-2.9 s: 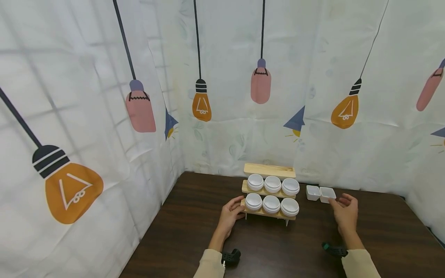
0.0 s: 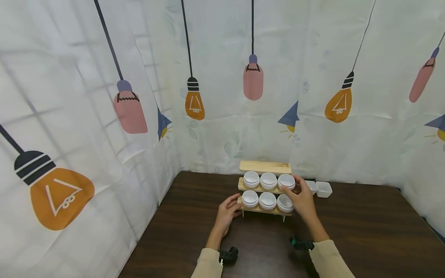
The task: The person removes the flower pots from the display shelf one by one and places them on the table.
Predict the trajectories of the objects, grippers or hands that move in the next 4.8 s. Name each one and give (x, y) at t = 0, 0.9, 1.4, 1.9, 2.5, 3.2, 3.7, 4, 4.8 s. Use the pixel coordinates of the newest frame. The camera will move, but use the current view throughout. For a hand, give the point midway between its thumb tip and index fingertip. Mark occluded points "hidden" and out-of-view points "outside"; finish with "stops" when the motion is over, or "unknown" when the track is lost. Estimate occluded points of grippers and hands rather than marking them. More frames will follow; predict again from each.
round white flower pot: (286, 182) (287, 182) (289, 182) (299, 183) (302, 184) (303, 187) (307, 189) (309, 192) (311, 196)
right hand: (282, 181) (282, 182) (285, 182) (295, 184) (299, 184) (299, 187) (304, 189) (306, 191) (308, 198)

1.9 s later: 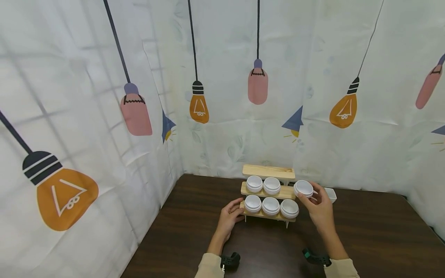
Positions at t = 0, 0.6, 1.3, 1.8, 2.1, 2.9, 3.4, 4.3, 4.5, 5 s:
round white flower pot: (303, 188) (306, 189) (308, 193) (312, 195) (313, 198) (315, 202) stops
right hand: (299, 189) (303, 189) (303, 193) (308, 195) (310, 197) (312, 204) stops

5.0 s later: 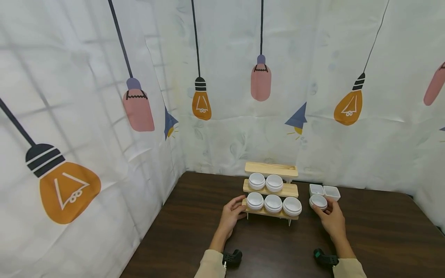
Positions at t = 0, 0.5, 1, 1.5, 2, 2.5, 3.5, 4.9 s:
right hand: (316, 203) (316, 203) (319, 203) (323, 198) (310, 190) (294, 189) (275, 185) (271, 183)

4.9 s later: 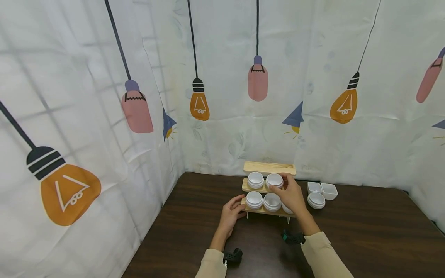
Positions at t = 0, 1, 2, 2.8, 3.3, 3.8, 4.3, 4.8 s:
round white flower pot: (275, 181) (289, 187) (306, 189) (320, 191) (326, 194) (331, 197) (336, 202) (335, 204)
right hand: (270, 182) (284, 187) (303, 190) (317, 191) (324, 195) (328, 198) (335, 203) (334, 205)

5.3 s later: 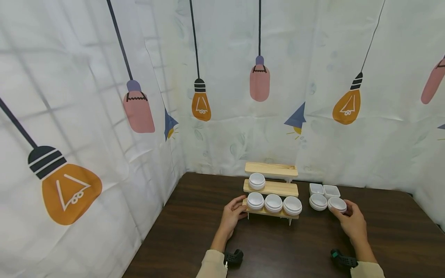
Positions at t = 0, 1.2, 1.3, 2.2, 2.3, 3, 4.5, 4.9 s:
right hand: (336, 206) (338, 206) (340, 205) (317, 189) (306, 189) (272, 190) (250, 182) (250, 182)

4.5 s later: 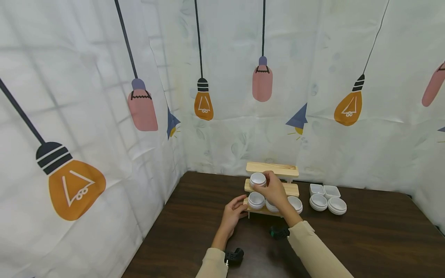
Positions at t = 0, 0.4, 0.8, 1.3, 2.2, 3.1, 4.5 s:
round white flower pot: (258, 181) (258, 181) (258, 181) (259, 181) (261, 180) (270, 182) (300, 188)
right hand: (251, 181) (251, 181) (252, 181) (252, 181) (256, 181) (264, 182) (295, 189)

